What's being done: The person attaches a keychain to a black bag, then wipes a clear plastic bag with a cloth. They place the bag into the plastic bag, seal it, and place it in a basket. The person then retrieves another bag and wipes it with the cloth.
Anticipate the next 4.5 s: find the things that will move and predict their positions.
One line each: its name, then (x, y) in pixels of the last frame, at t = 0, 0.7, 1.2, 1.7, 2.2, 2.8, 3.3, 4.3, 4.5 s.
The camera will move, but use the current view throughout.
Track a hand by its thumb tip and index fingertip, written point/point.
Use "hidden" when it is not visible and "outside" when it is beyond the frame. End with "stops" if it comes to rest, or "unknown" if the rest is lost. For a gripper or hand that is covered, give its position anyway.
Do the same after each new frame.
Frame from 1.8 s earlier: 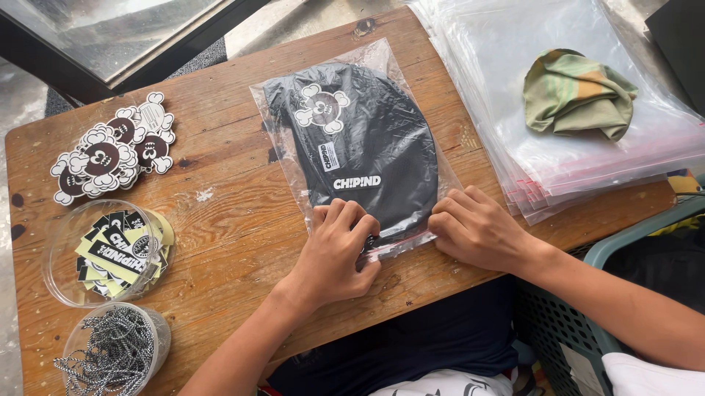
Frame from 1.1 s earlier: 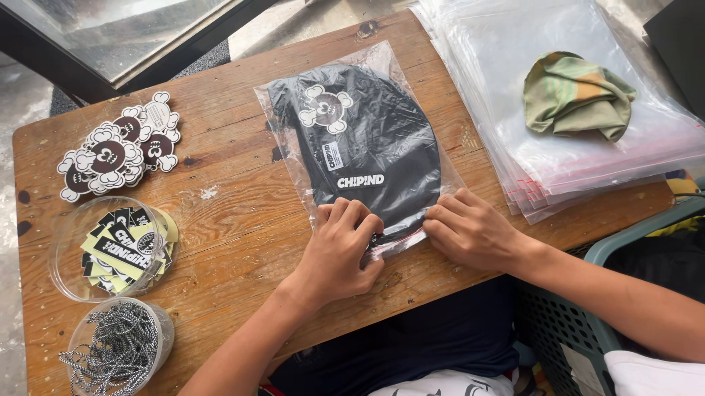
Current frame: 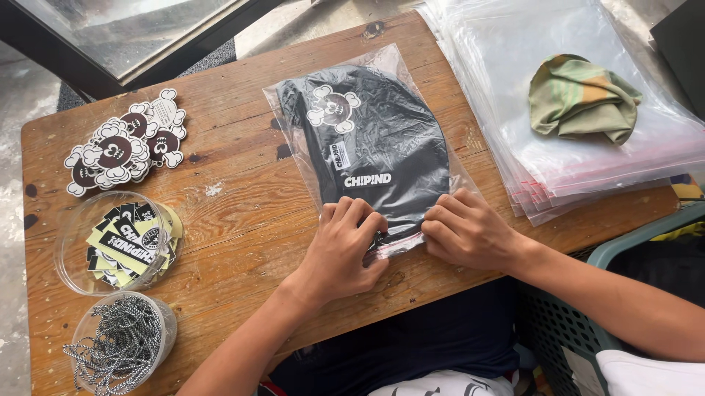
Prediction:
left hand: (383, 256)/(381, 233) (382, 255)/(381, 233) (378, 256)/(383, 234) (374, 254)/(379, 231) (374, 251)/(379, 227) (367, 259)/(379, 229) (366, 258)/(379, 228) (357, 273)/(389, 232) (352, 260)/(394, 210)
right hand: (423, 229)/(422, 228) (412, 233)/(412, 233) (407, 237)/(404, 236) (398, 238)/(401, 236) (394, 240)/(397, 236) (387, 243)/(394, 237) (382, 245)/(390, 240) (371, 248)/(380, 245) (373, 249)/(379, 246)

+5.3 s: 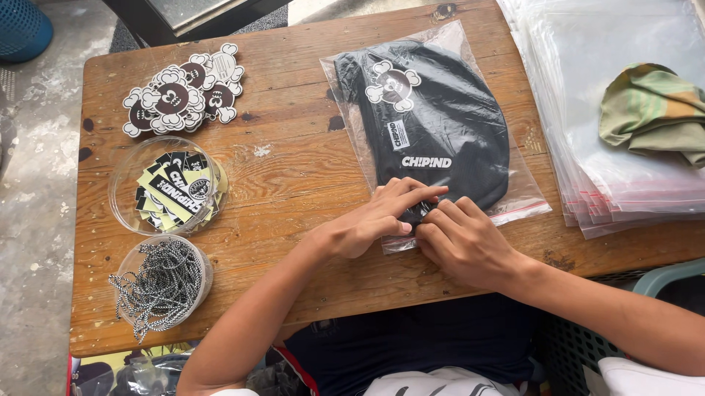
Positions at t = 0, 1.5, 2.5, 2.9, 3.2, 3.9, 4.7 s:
black bag in clear zip bag: (425, 129) (426, 129) (413, 166) (458, 194) (459, 206) (420, 213) (420, 212)
left hand: (402, 233)/(445, 187) (406, 215)/(445, 188) (406, 221)/(414, 201) (457, 237)/(479, 195) (466, 234)/(479, 210) (448, 192)/(455, 137) (427, 201)/(429, 147)
right hand: (416, 236)/(424, 233) (407, 240)/(409, 234) (461, 72)/(469, 67) (554, 137)/(569, 157) (521, 172)/(484, 158) (423, 241)/(449, 163) (413, 245)/(434, 170)

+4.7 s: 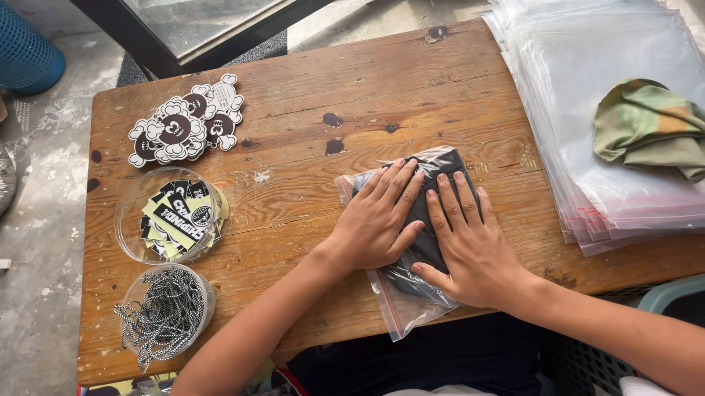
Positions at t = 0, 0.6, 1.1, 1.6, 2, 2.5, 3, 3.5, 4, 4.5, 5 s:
black bag in clear zip bag: (416, 236) (417, 239) (419, 240) (421, 237) (420, 236) (421, 239) (423, 241) (427, 245) (466, 235) (492, 276) (491, 325)
left hand: (423, 225)/(423, 172) (421, 227)/(419, 171) (420, 256)/(420, 242) (409, 264)/(415, 245) (411, 261)/(411, 249) (413, 263)/(412, 251) (413, 267)/(423, 246) (389, 254)/(399, 242) (388, 224)/(362, 207) (383, 228)/(381, 216) (353, 304)/(342, 290)
right hand: (411, 269)/(429, 194) (409, 291)/(428, 211) (437, 250)/(429, 207) (330, 176)/(347, 177) (339, 178)/(359, 178) (348, 182)/(361, 184) (348, 194)/(367, 189) (346, 191)/(353, 152) (540, 209)/(577, 191) (587, 255)/(587, 223) (654, 286)/(643, 252)

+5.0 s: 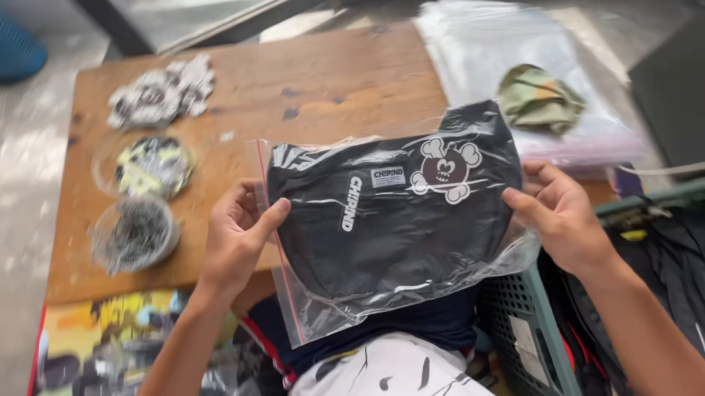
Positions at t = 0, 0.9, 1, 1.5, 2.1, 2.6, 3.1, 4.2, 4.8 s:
black bag in clear zip bag: (391, 220) outside outside hidden hidden hidden hidden hidden hidden
green camouflage cloth: (540, 100) (540, 100) (540, 100) (540, 100) (540, 100) (540, 100) (540, 100) (542, 99) (327, 113)
black and gray sling bag: hidden hidden hidden outside outside outside (625, 242) (370, 159) (370, 162)
left hand: (285, 203)/(278, 197) outside outside (600, 343)/(601, 338) (660, 292)/(657, 277) outside/(681, 279) (634, 211)/(627, 167) (332, 148)/(335, 132) (326, 155)/(322, 133)
right hand: (510, 193)/(507, 174) (351, 279)/(329, 274) (420, 278)/(401, 265) outside outside outside (697, 312)/outside (543, 106)/(557, 94) (339, 126)/(329, 104)

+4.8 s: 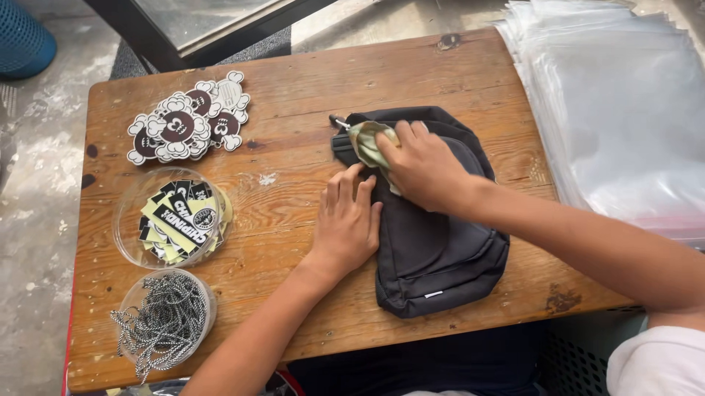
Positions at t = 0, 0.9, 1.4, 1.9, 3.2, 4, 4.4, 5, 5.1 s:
green camouflage cloth: (374, 145) (428, 303) (435, 120) (468, 179) (511, 205) (488, 147) (506, 239) (473, 273) (435, 295)
left hand: (377, 205)/(373, 178) (385, 208)/(388, 200) (414, 232)/(395, 197) (413, 235)/(411, 201) (433, 166)/(427, 149) (470, 186)/(485, 181) (474, 181)/(479, 182) (466, 275)/(452, 252) (459, 268)/(452, 255)
right hand: (390, 163)/(380, 138) (458, 314)/(418, 301) (454, 131)/(446, 111) (489, 200)/(481, 174) (511, 183)/(528, 204) (520, 157)/(501, 142) (532, 276)/(504, 249) (506, 310)/(484, 286) (468, 322)/(442, 306)

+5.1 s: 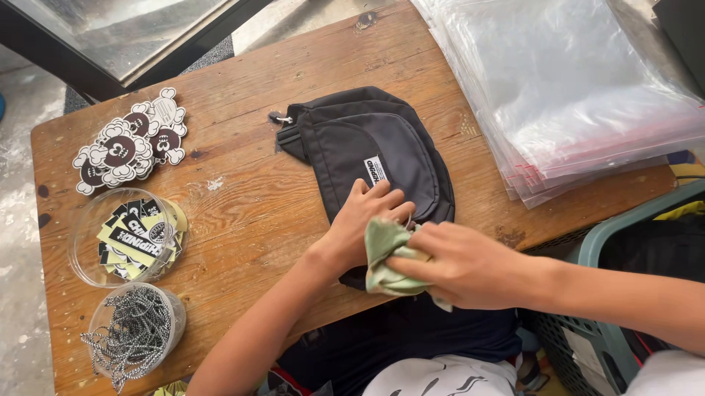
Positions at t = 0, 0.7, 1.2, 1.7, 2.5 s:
green camouflage cloth: (393, 260) (455, 192) (426, 223) (402, 216) (416, 201)
left hand: (411, 230)/(401, 219) (404, 212)/(392, 219) (402, 213)/(393, 217) (385, 221)/(390, 212) (333, 208)/(339, 195)
right hand: (420, 276)/(391, 265) (472, 223)/(463, 198) (443, 234)/(432, 212) (415, 234)/(393, 209) (429, 221)/(418, 206)

